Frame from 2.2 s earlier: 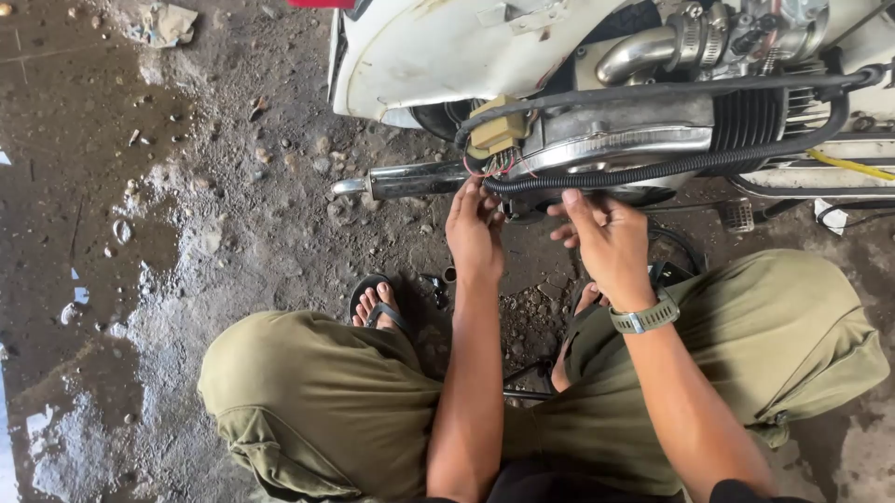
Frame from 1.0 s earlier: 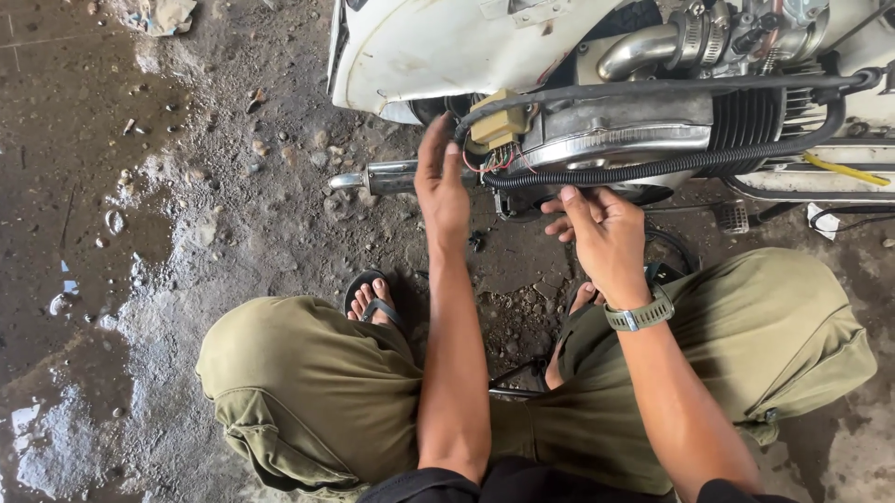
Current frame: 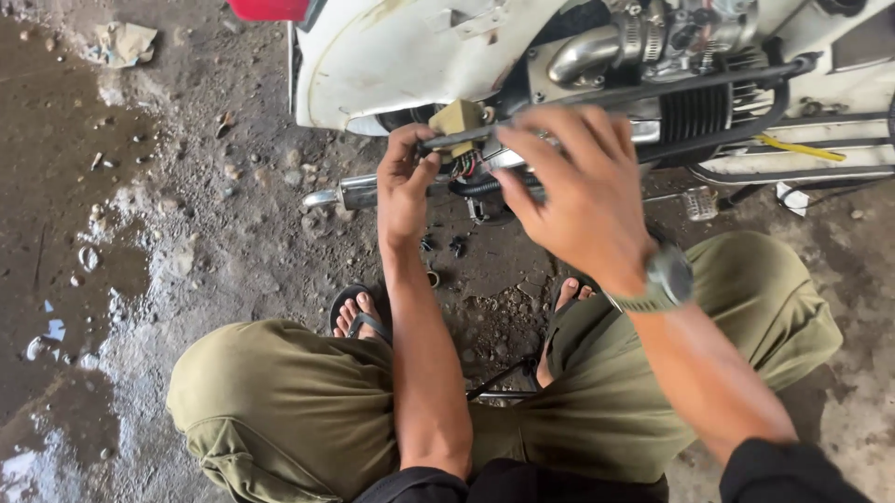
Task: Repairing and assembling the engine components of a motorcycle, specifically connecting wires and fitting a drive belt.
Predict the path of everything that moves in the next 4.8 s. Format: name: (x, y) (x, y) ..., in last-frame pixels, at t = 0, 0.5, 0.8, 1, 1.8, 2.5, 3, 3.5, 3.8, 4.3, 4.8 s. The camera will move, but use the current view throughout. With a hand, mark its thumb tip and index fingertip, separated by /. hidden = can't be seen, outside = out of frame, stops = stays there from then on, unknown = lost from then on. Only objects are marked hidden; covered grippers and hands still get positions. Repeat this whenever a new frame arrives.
dark grey spark plug cable: (615, 96) (609, 93) (610, 94) (610, 96) (602, 99) (601, 98) (597, 100) (595, 103) (596, 102) (594, 103) (588, 103)
left hand: (435, 155)/(434, 138) (436, 157)/(434, 147) (436, 157)/(431, 141) (441, 158)/(423, 134) (435, 160)/(428, 153) (436, 126)/(435, 117) (430, 121)/(439, 101) (395, 129)/(425, 105) (413, 130)/(432, 109) (401, 131)/(436, 117) (375, 142)/(418, 105)
right hand: (492, 167)/(501, 133) (477, 145)/(483, 145) (481, 142)/(477, 141) (478, 139)/(472, 141) (485, 157)/(472, 152) (515, 167)/(475, 153) (515, 165)/(471, 153) (512, 165)/(470, 154) (490, 155)/(466, 145) (478, 150)/(477, 139) (483, 151)/(467, 125)

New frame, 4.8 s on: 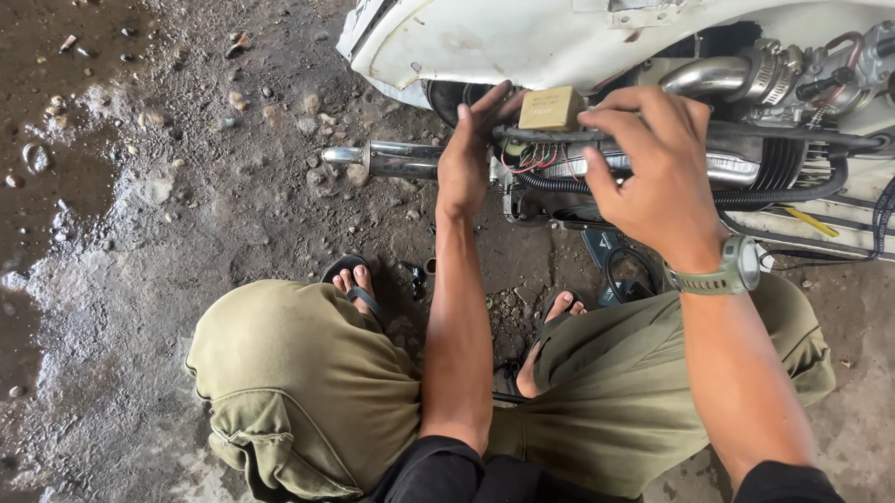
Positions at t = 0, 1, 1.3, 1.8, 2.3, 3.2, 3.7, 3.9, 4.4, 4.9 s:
dark grey spark plug cable: (710, 127) (728, 130) (728, 130) (728, 130) (717, 122) (699, 113) (722, 112) stops
left hand: (460, 109)/(506, 83) (485, 131)/(519, 118) (488, 129)/(530, 118) (491, 126)/(530, 119) (497, 128)/(536, 130) (491, 127)/(517, 154) (479, 135)/(516, 124) (475, 136)/(487, 119) (494, 113)/(511, 121) (501, 111)/(508, 116)
right hand: (588, 149)/(584, 118) (724, 198)/(722, 164) (714, 207)/(717, 174) (717, 195)/(719, 164) (591, 120)/(578, 124) (563, 113)/(573, 97) (682, 130)/(672, 97) (698, 190)/(692, 152) (683, 232)/(669, 211) (678, 236)/(665, 211)

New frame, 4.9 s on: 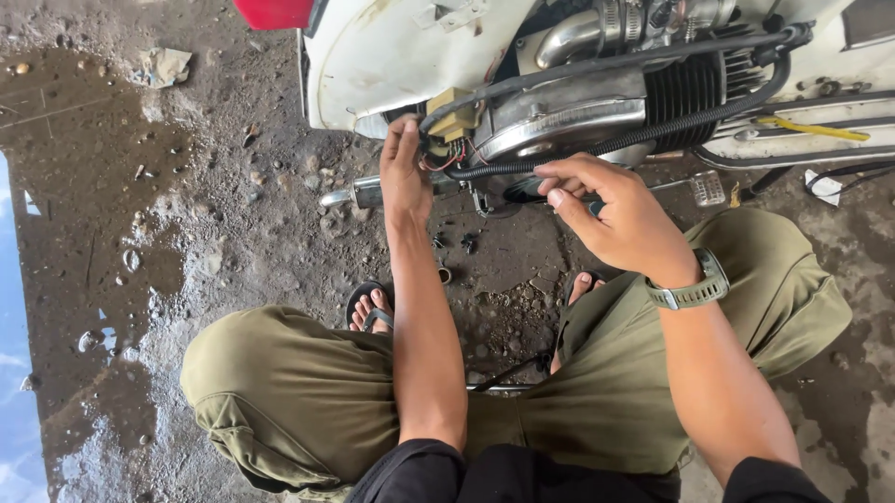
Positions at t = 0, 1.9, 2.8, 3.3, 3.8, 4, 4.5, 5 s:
thin black zip tie: hidden hidden hidden hidden hidden (699, 276) (779, 198) (826, 136)
left hand: (410, 126)/(420, 128) (802, 9)/(812, 14) (628, 282)/(646, 267) (619, 294)/(632, 281) (642, 294)/(640, 289) (682, 262)/(677, 260) (774, 216)/(778, 209) (813, 146)/(803, 147)
right hand: (558, 190)/(539, 171) (835, 167)/(825, 140) (707, 279)/(704, 267) (698, 303)/(692, 300) (695, 277)/(697, 282) (723, 270)/(723, 277) (795, 190)/(795, 188) (855, 131)/(845, 120)

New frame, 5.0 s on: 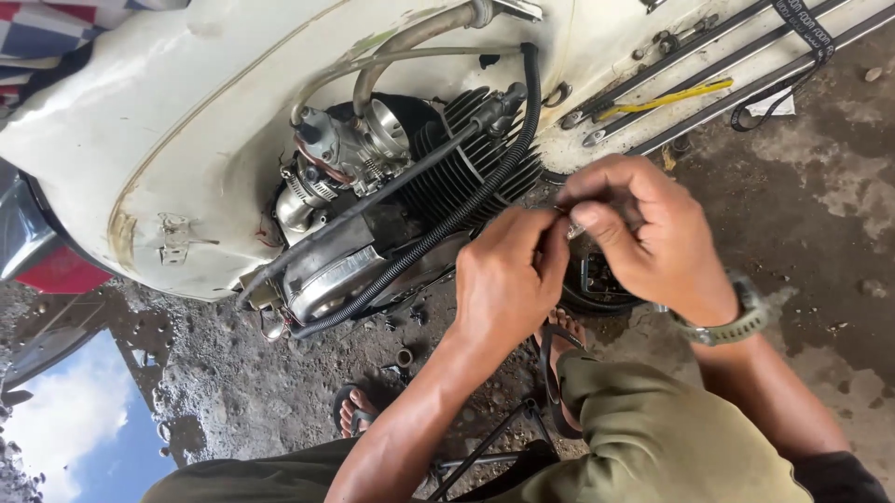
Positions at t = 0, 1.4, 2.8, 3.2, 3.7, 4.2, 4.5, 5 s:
dark grey spark plug cable: (371, 203) (371, 203) (327, 233) (327, 230) stops
thin black zip tie: (565, 214) (517, 200) (496, 172) (504, 127) (501, 101) (500, 96) stops
left hand: (560, 225)/(554, 226) (446, 123)/(425, 150) (470, 99)/(480, 85) (474, 106)/(482, 99) (474, 90)/(479, 77) (477, 97)/(489, 88) (475, 96)/(487, 90) (482, 100)/(487, 96)
right hand: (579, 208)/(577, 189) (533, 203)/(538, 225) (544, 173)/(511, 163) (543, 117)/(523, 120) (535, 105)/(538, 69) (515, 120)/(503, 81) (508, 125)/(505, 69) (502, 120)/(494, 65)

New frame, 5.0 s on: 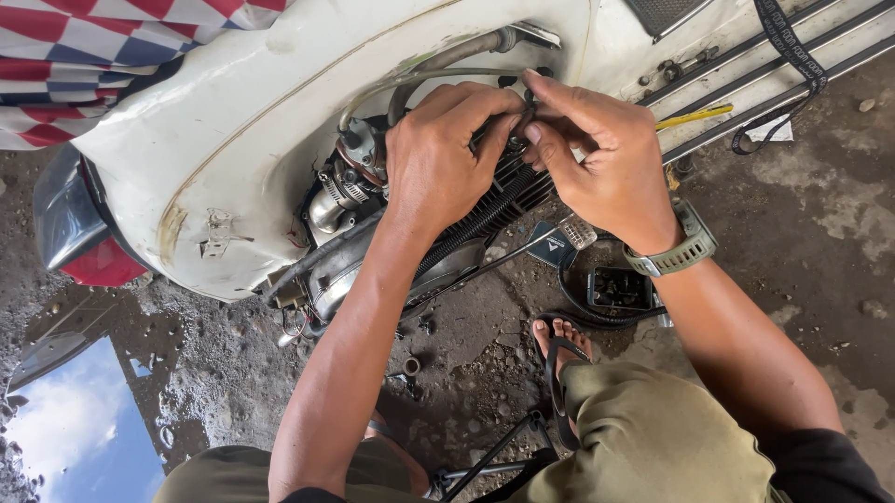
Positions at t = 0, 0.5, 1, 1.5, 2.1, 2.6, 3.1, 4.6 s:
dark grey spark plug cable: (364, 225) (363, 229) (322, 255) (319, 257) hidden hidden hidden (385, 221)
thin black zip tie: (527, 106) (526, 105) (538, 98) (542, 110) (519, 130) (519, 131) (525, 141) (518, 108)
left hand: (510, 112)/(515, 109) (511, 110)/(513, 103) (530, 101)/(545, 54) (517, 100)/(534, 99) (502, 120)/(513, 126) (463, 117)/(504, 125) (465, 121)/(500, 128) (504, 129)/(499, 134)
right hand: (527, 130)/(525, 82) (534, 120)/(531, 114) (545, 87)/(541, 96) (574, 100)/(554, 108) (599, 126)/(584, 121) (545, 142)/(530, 148) (558, 162)/(550, 171) (521, 77)/(511, 99)

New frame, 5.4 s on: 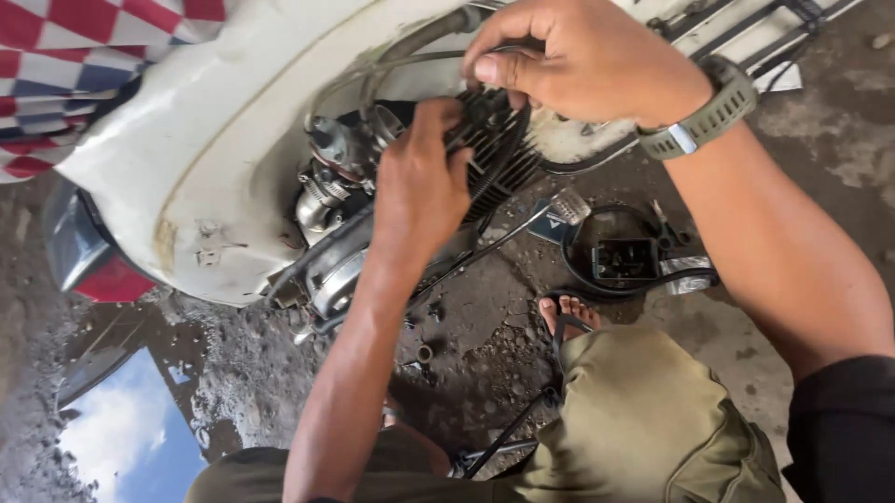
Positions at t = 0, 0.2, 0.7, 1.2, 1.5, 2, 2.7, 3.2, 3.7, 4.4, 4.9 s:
dark grey spark plug cable: (361, 218) (360, 219) (366, 214) (377, 206) (378, 208) (382, 226) (373, 208) (364, 221) (365, 227) (354, 236) (340, 243)
thin black zip tie: (478, 77) (491, 70) (490, 76) (501, 98) (505, 103) hidden hidden hidden hidden hidden hidden
left hand: (464, 157)/(456, 114) (473, 153)/(457, 112) (488, 127)/(471, 85) (494, 124)/(489, 104) (496, 122)/(492, 108) (418, 144)/(418, 107) (241, 274)/(267, 254) (271, 280)/(293, 256) (253, 299)/(293, 282) (271, 300)/(294, 289) (245, 326)/(262, 287)
right hand: (479, 68)/(470, 73) (520, 51)/(502, 37) (525, 122)/(501, 84) (521, 94)/(501, 91) (542, 96)/(499, 100) (525, 96)/(498, 90) (493, 87)/(458, 63) (365, 270)/(339, 228) (364, 263)/(354, 231) (353, 269)/(329, 243) (381, 298)/(371, 299)

